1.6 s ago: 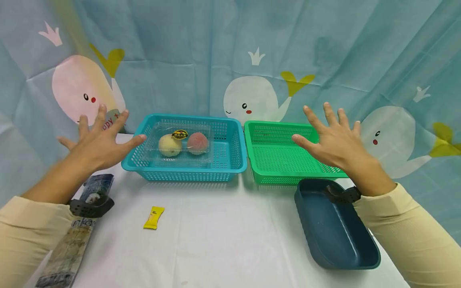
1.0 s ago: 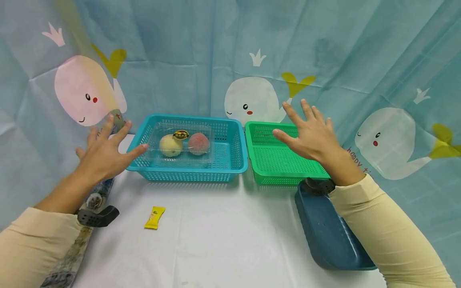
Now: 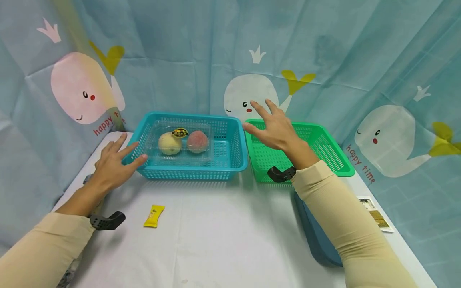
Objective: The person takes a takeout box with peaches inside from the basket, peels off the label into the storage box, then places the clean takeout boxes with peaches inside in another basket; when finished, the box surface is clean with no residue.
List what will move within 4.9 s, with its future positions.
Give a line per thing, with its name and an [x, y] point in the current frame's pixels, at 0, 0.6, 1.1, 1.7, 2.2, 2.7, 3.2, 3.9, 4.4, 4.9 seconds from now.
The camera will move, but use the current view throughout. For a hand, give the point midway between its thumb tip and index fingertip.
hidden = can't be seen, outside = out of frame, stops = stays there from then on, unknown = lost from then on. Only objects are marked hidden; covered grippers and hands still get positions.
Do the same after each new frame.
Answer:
clear plastic takeout box with two peaches: [181, 142] [181, 142] [181, 142] [181, 142] [180, 143] [180, 143] [186, 140] [199, 139] [213, 155] [229, 189]
black and gold sticker label: [180, 132] [180, 132] [180, 132] [180, 132] [180, 132] [179, 133] [185, 130] [200, 125] [215, 142] [232, 176]
right hand: [244, 113] [223, 115] [208, 119] [199, 130] [195, 136] [200, 128] [210, 125] [233, 124] [253, 142] [270, 176]

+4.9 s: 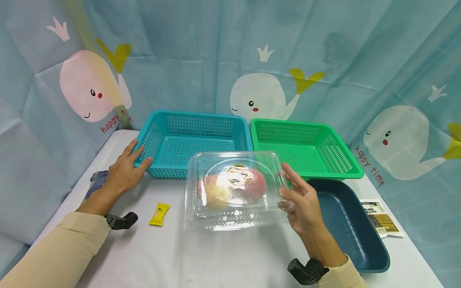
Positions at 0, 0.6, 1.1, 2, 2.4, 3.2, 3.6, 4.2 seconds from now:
clear plastic takeout box with two peaches: [236, 190] [247, 213] stops
black and gold sticker label: [238, 176] [247, 200] stops
left hand: [139, 151] [139, 151] [139, 151] [147, 145] [164, 161] [192, 188] [207, 197] [216, 205]
right hand: [277, 177] [286, 204] [282, 209] stops

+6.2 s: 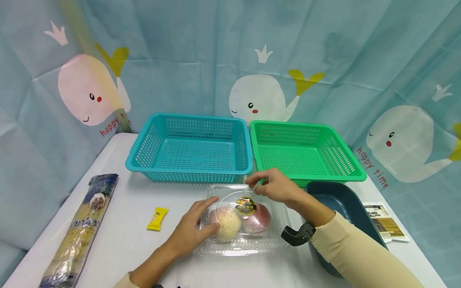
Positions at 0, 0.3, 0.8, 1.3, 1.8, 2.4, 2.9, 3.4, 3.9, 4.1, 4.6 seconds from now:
black and gold sticker label: [246, 206] [246, 206] [245, 207] [245, 206] [246, 206] [247, 206] [251, 204] [265, 191] [288, 194] [296, 195] [317, 199]
right hand: [246, 189] [245, 194] [243, 198] [241, 200] [244, 201] [246, 200] [248, 197] [261, 186] [283, 188] [293, 188] [316, 192]

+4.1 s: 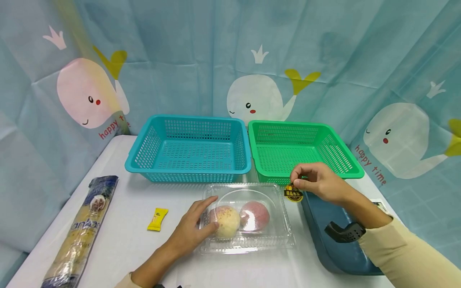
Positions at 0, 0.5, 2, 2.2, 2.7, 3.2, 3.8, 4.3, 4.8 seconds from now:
black and gold sticker label: [294, 193] [315, 196] [323, 217] stops
left hand: [212, 212] [212, 212] [212, 210] [212, 210] [212, 211] [213, 211] [213, 211] [212, 212] [203, 213]
right hand: [290, 186] [314, 190] [321, 212] [321, 212] [318, 214] [319, 214] [320, 217] [325, 209] [348, 184]

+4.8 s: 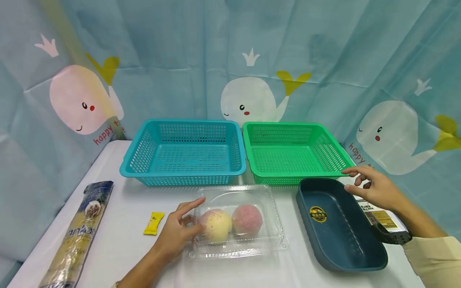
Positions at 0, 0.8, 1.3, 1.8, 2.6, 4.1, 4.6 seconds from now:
clear plastic takeout box with two peaches: [236, 222] [242, 208] [255, 181] [274, 159] [295, 147] [301, 155] [301, 155]
left hand: [199, 215] [197, 200] [208, 172] [234, 148] [268, 135] [279, 146] [280, 139]
right hand: [342, 182] [346, 168] [343, 172] [342, 172] [343, 172] [342, 172] [346, 163]

